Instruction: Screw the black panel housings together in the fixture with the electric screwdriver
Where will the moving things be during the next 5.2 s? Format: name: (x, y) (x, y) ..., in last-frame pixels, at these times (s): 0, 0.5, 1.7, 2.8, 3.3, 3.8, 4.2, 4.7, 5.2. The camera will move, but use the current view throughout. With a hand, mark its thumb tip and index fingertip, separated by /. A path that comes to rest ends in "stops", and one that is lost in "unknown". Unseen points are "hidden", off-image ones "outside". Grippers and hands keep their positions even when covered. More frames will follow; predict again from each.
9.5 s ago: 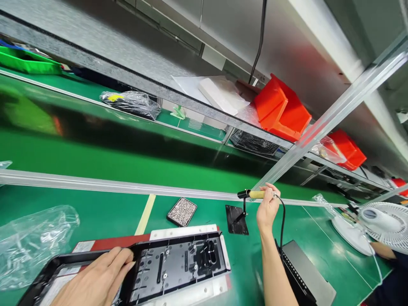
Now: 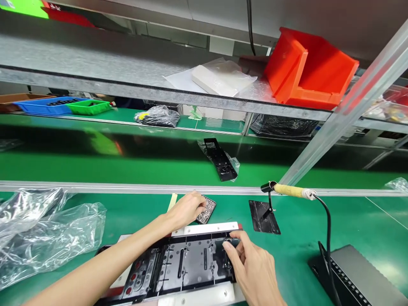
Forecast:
yellow-handled corded electric screwdriver: (289, 190) (289, 190) (323, 200) (285, 227) (236, 250) (224, 251) (217, 259) (219, 253) (218, 252)
black panel housing: (163, 269) (167, 267) (169, 267) (164, 271) (154, 273) (148, 273) (143, 274) (138, 271) (138, 271)
left hand: (204, 206)/(203, 212) (207, 205)/(203, 213) (210, 270)/(218, 272) (198, 278)/(214, 266) (183, 262)/(196, 253) (179, 259)/(190, 248) (183, 230)/(187, 232) (204, 204)/(206, 209) (214, 204)/(210, 207)
right hand: (227, 241)/(230, 238) (243, 230)/(242, 231) (345, 193)/(338, 192) (301, 209)/(307, 215) (241, 217)/(238, 245) (230, 221)/(227, 248) (228, 226)/(224, 252) (233, 223)/(226, 245) (232, 223)/(226, 245)

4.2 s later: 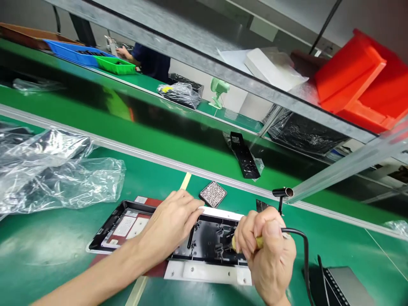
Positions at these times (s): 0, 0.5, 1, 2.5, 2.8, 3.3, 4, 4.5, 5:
left hand: (201, 208)/(203, 211) (216, 190)/(217, 196) (225, 193)/(221, 195) (219, 227)/(216, 236) (215, 228)/(216, 236) (213, 196)/(210, 205) (213, 191)/(209, 197) (213, 191)/(210, 196) (195, 234)/(196, 243)

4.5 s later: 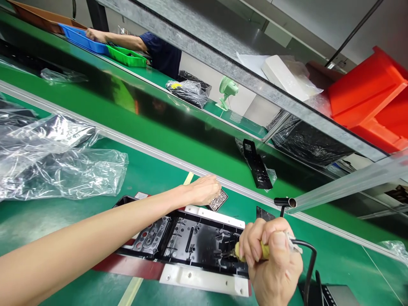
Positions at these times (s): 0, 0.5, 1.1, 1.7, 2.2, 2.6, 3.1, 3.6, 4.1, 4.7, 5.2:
left hand: (216, 193)/(212, 198) (197, 237)/(197, 247) (184, 249)/(191, 257) (181, 246)/(195, 253) (213, 195)/(206, 203) (211, 195)/(207, 201) (209, 198)/(211, 201) (196, 225)/(194, 232) (195, 226)/(193, 234) (195, 227)/(195, 235) (189, 230)/(202, 231)

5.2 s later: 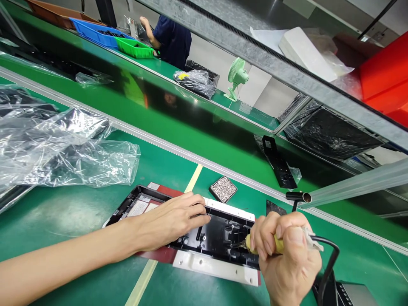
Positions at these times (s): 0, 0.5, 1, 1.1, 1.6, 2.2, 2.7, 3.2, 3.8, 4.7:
left hand: (199, 220)/(211, 222) (197, 219)/(211, 222) (191, 218)/(211, 220) (190, 217)/(210, 219) (200, 223)/(214, 223) (202, 215)/(213, 214) (194, 210)/(203, 207) stops
right hand: (290, 221)/(281, 240) (289, 221)/(282, 240) (296, 228)/(278, 244) (294, 229)/(277, 249) (321, 233)/(291, 262) (311, 230)/(294, 265) (303, 230)/(294, 266) stops

